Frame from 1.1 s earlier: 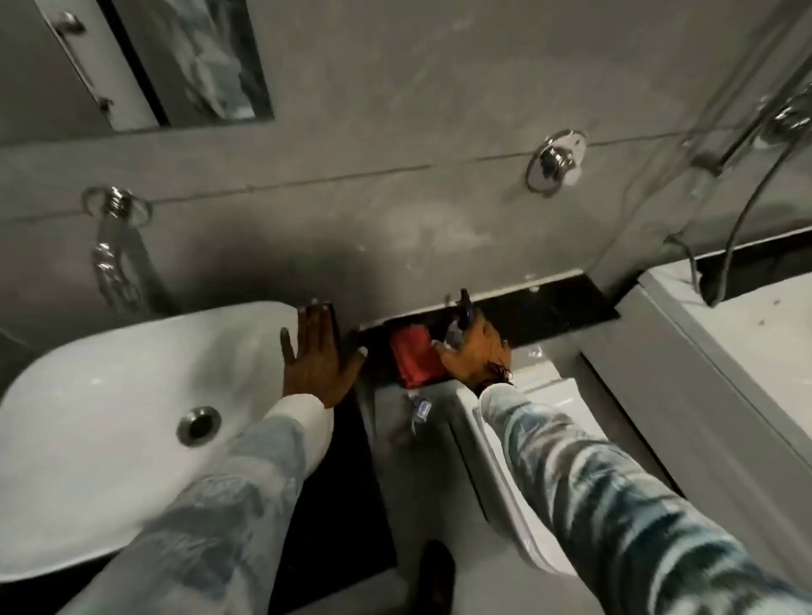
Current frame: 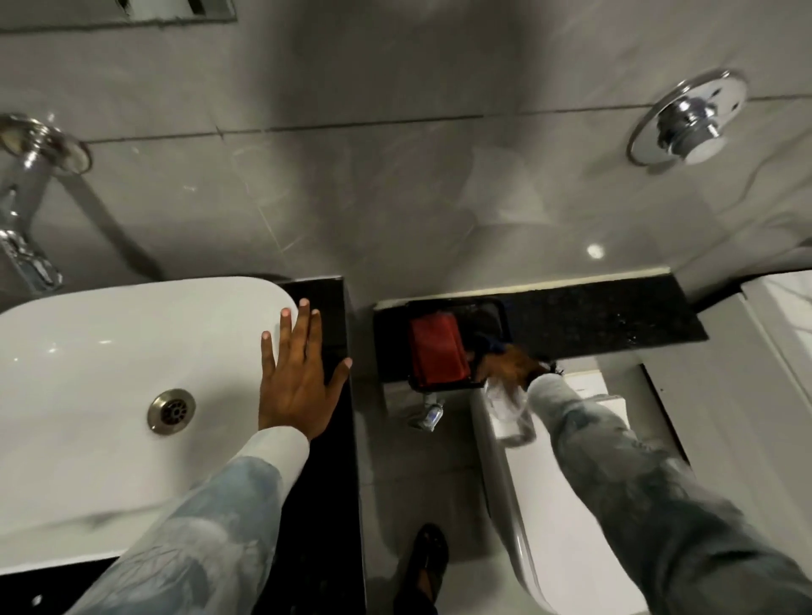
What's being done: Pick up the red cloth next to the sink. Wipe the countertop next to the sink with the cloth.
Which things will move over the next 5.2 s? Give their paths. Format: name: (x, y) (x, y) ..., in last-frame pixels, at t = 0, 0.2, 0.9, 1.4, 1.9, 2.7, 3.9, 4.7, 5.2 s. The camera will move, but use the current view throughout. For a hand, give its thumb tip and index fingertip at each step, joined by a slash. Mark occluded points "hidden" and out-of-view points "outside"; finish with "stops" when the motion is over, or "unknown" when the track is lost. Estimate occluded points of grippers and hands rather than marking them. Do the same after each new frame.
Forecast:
red cloth: (439, 347) (439, 347) (439, 347) (439, 347) (439, 347) (439, 346) (336, 591) (339, 569) (55, 609)
clear spray bottle with blue nozzle: (507, 403) (493, 420) (491, 342) (492, 336) stops
left hand: (346, 357)/(310, 313) (346, 355)/(311, 311) (342, 356)/(311, 315) (342, 357)/(315, 316) (403, 336)/(401, 312) (426, 329)/(419, 319) outside/(317, 567) (351, 611)/(340, 548) outside/(21, 588)
right hand: (486, 376)/(477, 364) (468, 383)/(473, 381) (491, 316)/(502, 305) (485, 327)/(509, 329) (455, 362)/(467, 370) (442, 372)/(451, 371) (388, 550)/(394, 548) (206, 471)/(241, 394) (113, 491)/(177, 404)

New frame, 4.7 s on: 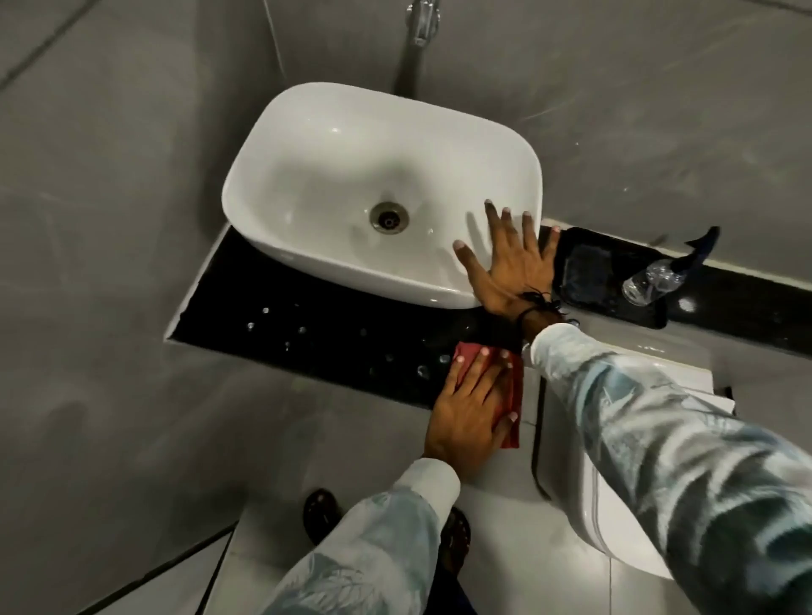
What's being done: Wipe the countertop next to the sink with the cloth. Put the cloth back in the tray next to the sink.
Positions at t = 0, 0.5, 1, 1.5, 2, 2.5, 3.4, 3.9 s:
red cloth: (495, 387) (271, 321) (234, 308) (378, 367) (376, 379) (384, 389) (634, 282) (618, 264)
left hand: (511, 412)/(504, 369) (277, 332)/(260, 293) (255, 323)/(229, 286) (402, 395)/(394, 350) (364, 357)/(381, 336) (362, 353)/(365, 340) (615, 254)/(619, 251) (605, 234)/(612, 228)
right hand: (460, 242)/(491, 202) (393, 226)/(438, 191) (400, 228)/(446, 196) (398, 228)/(443, 195) (401, 388)/(421, 411) (367, 410)/(374, 418) (626, 296)/(623, 301) (607, 295)/(596, 297)

